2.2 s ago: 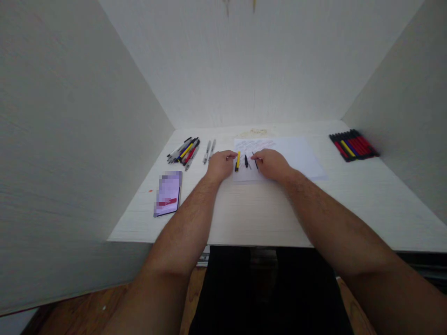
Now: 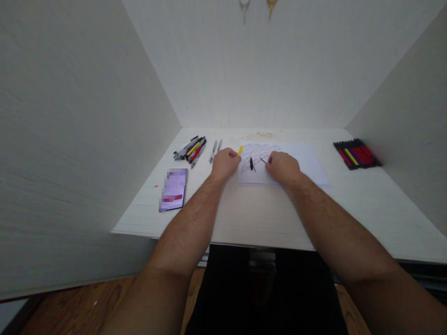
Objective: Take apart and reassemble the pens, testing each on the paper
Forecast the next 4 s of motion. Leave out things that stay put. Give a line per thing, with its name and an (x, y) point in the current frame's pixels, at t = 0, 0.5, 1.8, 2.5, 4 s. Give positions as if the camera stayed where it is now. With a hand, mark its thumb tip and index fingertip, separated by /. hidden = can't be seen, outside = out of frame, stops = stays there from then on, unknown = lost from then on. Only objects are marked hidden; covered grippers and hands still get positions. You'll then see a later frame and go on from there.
yellow pen barrel: (240, 153) (240, 153) (250, 162) stops
thin ink refill: (265, 162) (265, 161) (270, 145) (263, 150) (262, 152)
left hand: (238, 159)/(237, 158) (239, 159)/(238, 158) (253, 166)/(252, 163) stops
right hand: (270, 164)/(270, 163) (270, 163)/(271, 165) (276, 136)/(279, 142) (267, 144)/(267, 144) (264, 147)/(265, 147)

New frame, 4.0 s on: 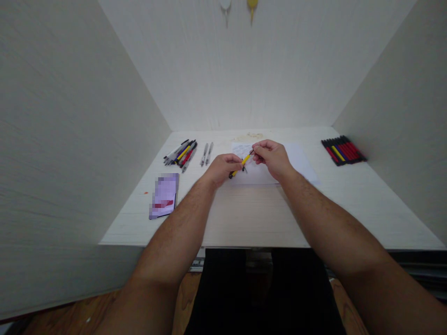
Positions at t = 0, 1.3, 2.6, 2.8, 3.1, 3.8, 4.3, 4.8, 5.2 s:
thin ink refill: (251, 153) (242, 145) (244, 145) (244, 145) (244, 146) (248, 150) (251, 153) stops
small pen spring: (246, 171) hidden hidden hidden hidden (261, 145) stops
right hand: (252, 148)/(254, 148) (248, 172)/(246, 172) (252, 165)/(255, 166) (254, 161)/(254, 160) (258, 155)/(251, 153) (262, 143)/(263, 141) stops

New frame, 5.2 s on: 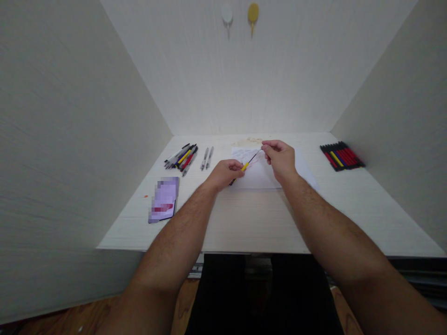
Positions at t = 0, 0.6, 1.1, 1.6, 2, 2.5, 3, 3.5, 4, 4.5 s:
yellow pen barrel: (242, 169) (243, 170) (242, 170) (239, 166) (233, 161) (235, 163) (235, 167) (239, 167) stops
thin ink refill: (252, 158) (252, 158) (250, 161) (246, 151) (237, 144) (240, 147) (242, 150) (248, 153) (251, 157) (249, 158)
black pen grip tip: (243, 170) (243, 170) (243, 170) (243, 170) (243, 170) (247, 169) (252, 169) (260, 157) (268, 149) (265, 149)
left hand: (246, 175)/(244, 172) (246, 175)/(244, 172) (246, 176)/(244, 171) (243, 169)/(240, 166) (239, 163)/(235, 160) (240, 165)/(236, 162) (241, 168)/(238, 164) (242, 170)/(240, 167) stops
right hand: (263, 146)/(262, 143) (258, 150)/(258, 145) (253, 156)/(255, 157) (252, 157)/(252, 159) (248, 173)/(240, 170) (248, 169)/(247, 169) (254, 170)/(253, 169) (259, 160)/(255, 156) (271, 143)/(272, 142) (271, 142)/(272, 142)

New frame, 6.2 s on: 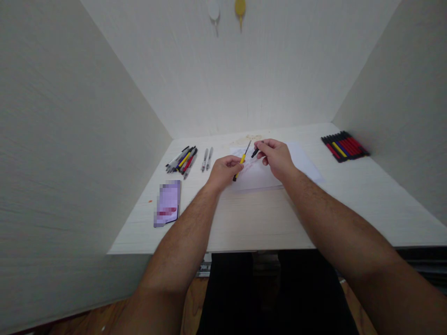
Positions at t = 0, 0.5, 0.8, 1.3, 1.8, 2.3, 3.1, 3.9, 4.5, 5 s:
thin ink refill: (248, 147) (250, 156) (249, 155) (249, 155) (249, 154) (249, 154) (249, 151) (252, 154) hidden hidden
black pen grip tip: (256, 152) (254, 157) (254, 155) (254, 155) (253, 155) (253, 156) (255, 150) (262, 144) (252, 154) (251, 155)
right hand: (255, 144)/(256, 148) (250, 148)/(253, 151) (251, 147)/(253, 150) (252, 146)/(253, 148) (251, 146)/(253, 149) (251, 147)/(252, 149) (257, 141)/(257, 140) (266, 134)/(266, 136) (254, 146)/(255, 145) (252, 147)/(255, 148)

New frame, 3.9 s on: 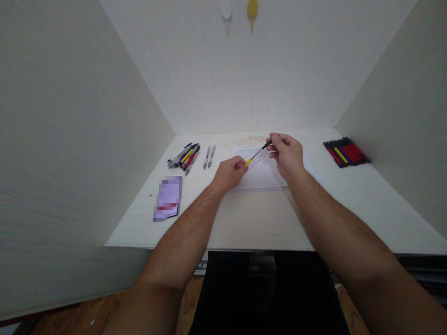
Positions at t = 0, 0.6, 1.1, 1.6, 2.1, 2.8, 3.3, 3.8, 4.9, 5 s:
black pen grip tip: (267, 144) (257, 154) stops
right hand: (272, 135)/(271, 137) (259, 146)/(260, 146) (257, 147)/(260, 148) (258, 147)/(260, 148) (258, 149)/(263, 151) (260, 152)/(259, 147) (257, 148)/(265, 153) (258, 149)/(260, 149) stops

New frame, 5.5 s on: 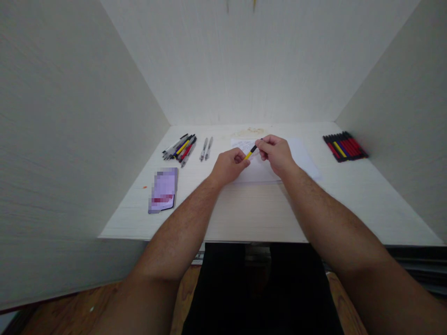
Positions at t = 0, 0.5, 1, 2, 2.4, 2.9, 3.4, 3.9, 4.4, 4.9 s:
yellow pen barrel: (247, 156) (247, 156) (248, 157) (246, 166) (246, 164) (246, 160) (252, 151) (251, 151) (256, 154) (260, 149)
black pen grip tip: (254, 149) (253, 148) (254, 149) (255, 148) (254, 149) (257, 140) (268, 132) (266, 132) (268, 130) (250, 147)
left hand: (248, 162)/(244, 163) (245, 159)/(246, 165) (248, 161)/(246, 164) (251, 164)/(250, 165) (253, 165)/(248, 165) (250, 159)/(247, 160) (244, 156)/(246, 157) (243, 157)/(246, 156) (233, 164)/(238, 159) (234, 164)/(238, 160)
right hand: (254, 140)/(262, 148) (255, 141)/(256, 145) (254, 141)/(261, 149) (255, 142)/(258, 146) (254, 141)/(261, 148) (251, 144)/(257, 148) (260, 134)/(263, 140) (259, 135)/(262, 141) (263, 133)/(266, 135) (249, 153)/(249, 145)

